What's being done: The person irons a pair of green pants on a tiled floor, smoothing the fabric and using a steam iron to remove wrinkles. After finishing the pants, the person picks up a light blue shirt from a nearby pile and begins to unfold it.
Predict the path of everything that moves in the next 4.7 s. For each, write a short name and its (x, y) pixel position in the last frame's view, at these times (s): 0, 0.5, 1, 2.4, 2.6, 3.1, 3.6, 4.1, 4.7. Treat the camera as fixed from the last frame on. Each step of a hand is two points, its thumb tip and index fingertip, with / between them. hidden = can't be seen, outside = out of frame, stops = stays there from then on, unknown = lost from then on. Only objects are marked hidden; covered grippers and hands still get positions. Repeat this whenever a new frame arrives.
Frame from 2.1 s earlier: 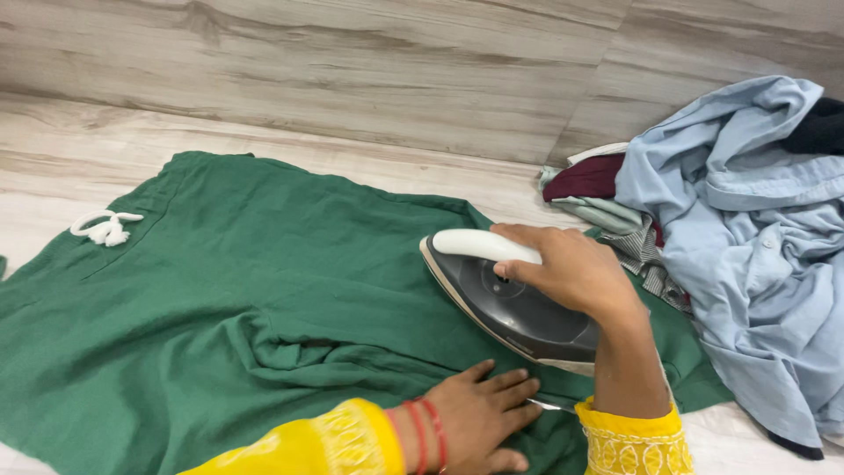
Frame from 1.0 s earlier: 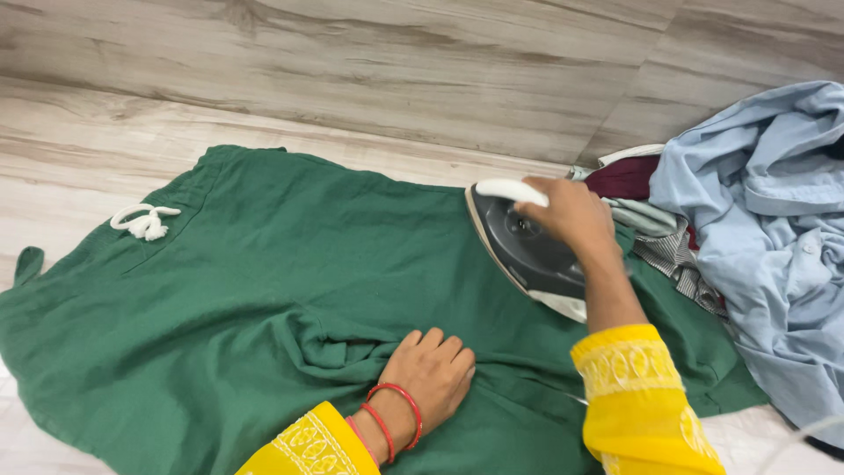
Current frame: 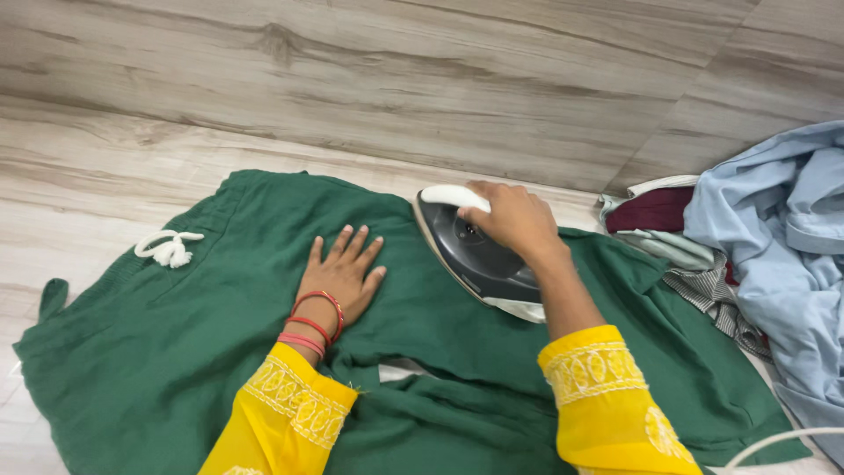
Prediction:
green drawstring pants: (389, 330) (389, 330) (389, 330) (396, 296) (451, 306) (525, 309) (503, 354) stops
grey steam iron with white handle: (485, 253) (455, 300) (491, 253) (621, 279) (617, 269) (573, 276) (501, 270) (498, 270) (493, 265)
left hand: (380, 272)/(377, 238) (359, 248)/(361, 220) (355, 256)/(357, 227) (540, 345)/(543, 297) (628, 368)/(623, 312) (512, 419)/(529, 364) (552, 457)/(579, 409) (429, 258)/(417, 221) (402, 261)/(392, 226)
right hand: (462, 221)/(467, 191) (434, 286)/(418, 250) (470, 218)/(476, 188) (608, 241)/(625, 206) (610, 237)/(628, 197) (558, 256)/(560, 214) (481, 239)/(486, 203) (479, 242)/(483, 206) (477, 236)/(478, 200)

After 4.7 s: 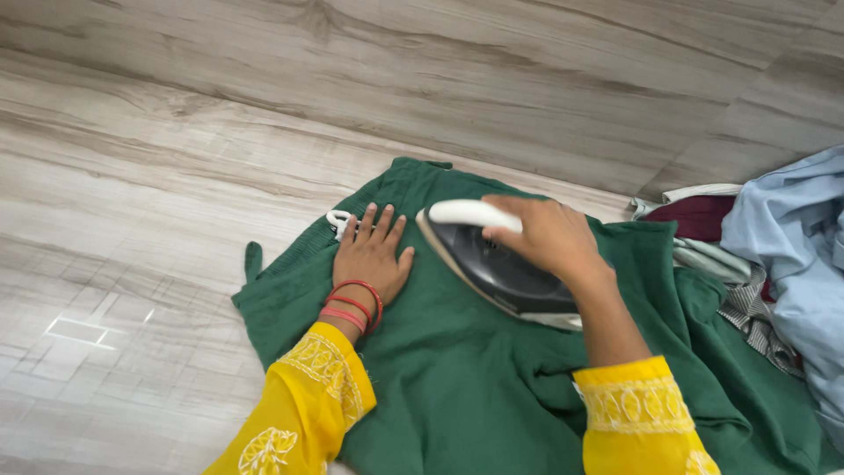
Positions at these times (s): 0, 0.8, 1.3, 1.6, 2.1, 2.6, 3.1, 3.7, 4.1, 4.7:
green drawstring pants: (481, 356) (481, 356) (481, 356) (481, 356) (506, 334) (427, 319) (361, 282) (362, 282) (417, 323) (413, 306)
grey steam iron with white handle: (501, 264) (528, 269) (545, 267) (583, 306) (651, 270) (818, 309) (606, 331) (728, 341) (814, 348) (729, 318)
left hand: (411, 253)/(404, 218) (391, 244)/(388, 210) (422, 234)/(416, 203) (498, 254)/(476, 215) (508, 281)/(496, 239) (373, 261)/(368, 224) (471, 257)/(465, 226) (493, 262)/(478, 222) (425, 248)/(408, 210) (554, 291)/(546, 252)
right hand: (487, 233)/(491, 198) (514, 233)/(522, 200) (522, 227)/(531, 197) (539, 262)/(549, 226) (608, 241)/(622, 209) (690, 257)/(691, 217) (536, 287)/(534, 238) (637, 294)/(640, 248) (710, 283)/(722, 240) (639, 276)/(648, 233)

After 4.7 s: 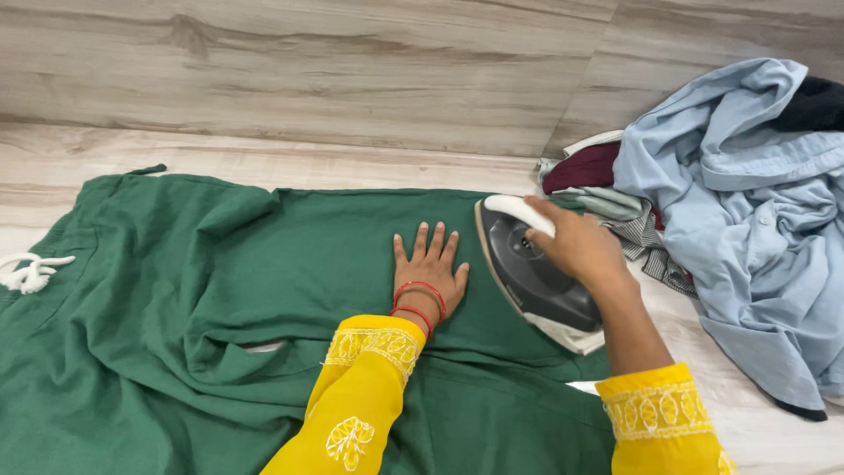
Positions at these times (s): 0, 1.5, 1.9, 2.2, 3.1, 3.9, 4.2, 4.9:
green drawstring pants: (290, 317) (290, 317) (310, 314) (315, 338) (329, 323) outside (393, 173) (377, 221)
grey steam iron with white handle: (541, 270) (825, 380) (734, 351) stops
left hand: (464, 267)/(453, 231) (472, 262)/(460, 227) (497, 288)/(482, 250) (348, 309)/(350, 233) (248, 216)/(228, 212) outside (30, 160)/outside (209, 232)/(169, 210)
right hand: (532, 239)/(534, 198) (702, 366)/(688, 332) (542, 243)/(550, 217) (515, 267)/(521, 235) (565, 264)/(571, 238) (691, 91)/(732, 61) (536, 252)/(543, 231) (571, 276)/(580, 277)

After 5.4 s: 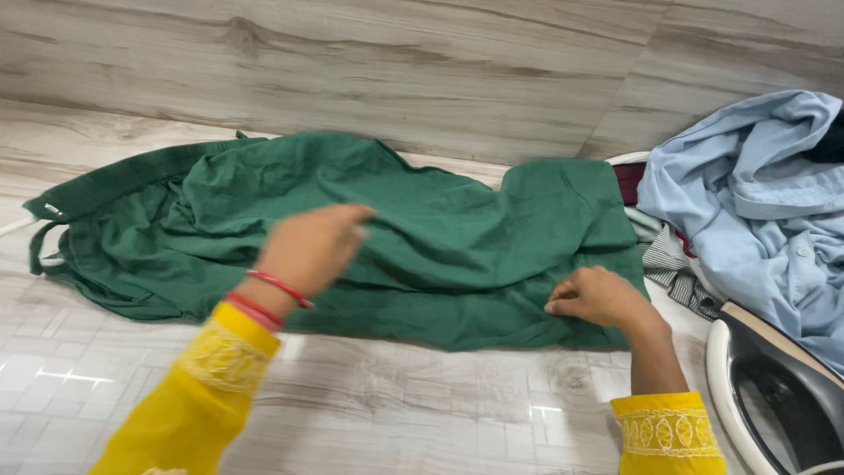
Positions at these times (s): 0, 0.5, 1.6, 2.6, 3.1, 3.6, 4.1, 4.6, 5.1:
green drawstring pants: (382, 244) (376, 262) (359, 282) (365, 279) (347, 272) stops
grey steam iron with white handle: (778, 389) (778, 389) (778, 389) (778, 389) (826, 396) (626, 355) (618, 343) (561, 332) (495, 355)
left hand: (356, 237)/(361, 217) (409, 232)/(408, 218) (427, 386)/(433, 328) (495, 305)/(490, 262) (541, 331)/(540, 290) (527, 323)/(523, 282) (482, 297)/(485, 263) (450, 280)/(459, 252) (428, 258)/(444, 242)
right hand: (552, 311)/(551, 305) (582, 300)/(584, 283) (575, 313)/(587, 305) (664, 333)/(679, 315) (724, 362)/(758, 316) (591, 308)/(586, 269) (598, 347)/(573, 291) (549, 334)/(528, 286) (494, 362)/(469, 314)

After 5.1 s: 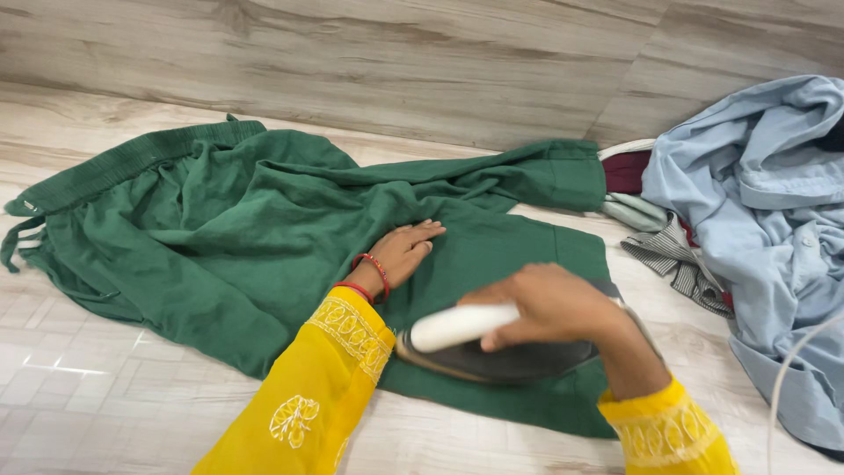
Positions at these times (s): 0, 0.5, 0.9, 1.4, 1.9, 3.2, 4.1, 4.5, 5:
green drawstring pants: (323, 251) (323, 251) (336, 258) (374, 281) (406, 300) (359, 287) (359, 287) (359, 287) (351, 274)
grey steam iron with white handle: (501, 340) (631, 306) (643, 295) (619, 315) (593, 345) (493, 319) (455, 281) (514, 377) (565, 289)
left hand: (426, 247)/(442, 231) (429, 266)/(441, 236) (530, 365)/(540, 315) (629, 440)/(623, 430) (441, 245)/(431, 211) (365, 296)/(362, 248) (344, 280)/(348, 241) (341, 283)/(341, 241) (461, 357)/(456, 297)
right hand: (494, 349)/(468, 302) (607, 273)/(619, 241) (626, 260)/(641, 231) (597, 286)/(603, 244) (564, 317)/(563, 271) (481, 311)/(469, 271) (444, 255)/(445, 225) (540, 403)/(492, 356) (557, 263)/(561, 231)

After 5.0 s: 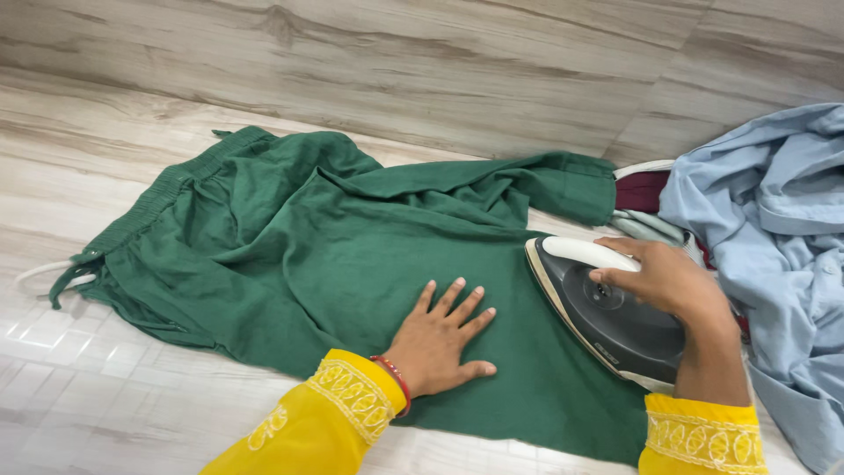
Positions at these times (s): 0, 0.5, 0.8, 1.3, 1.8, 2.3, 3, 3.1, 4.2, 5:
green drawstring pants: (389, 277) (427, 288) (441, 298) (444, 309) (441, 310) (441, 310) (409, 302) (412, 300) (449, 301) (438, 291)
grey steam iron with white handle: (609, 306) (626, 325) (578, 351) (569, 321) (560, 318) (515, 293) (496, 285) (506, 282) (597, 278) (571, 313)
left hand: (492, 366)/(488, 306) (636, 402)/(634, 350) outside/(611, 471) (448, 473)/(435, 469) (437, 295)/(439, 259) (404, 303)/(422, 268) (416, 423)/(423, 398) (409, 425)/(408, 418) (446, 447)/(462, 412) (597, 461)/(610, 430)
right hand: (595, 277)/(600, 244) (602, 302)/(612, 250) (555, 325)/(553, 276) (544, 289)/(551, 253) (534, 276)/(547, 247) (486, 253)/(502, 227) (464, 249)/(477, 219) (477, 246)/(490, 217) (587, 242)/(612, 229) (565, 296)/(564, 242)

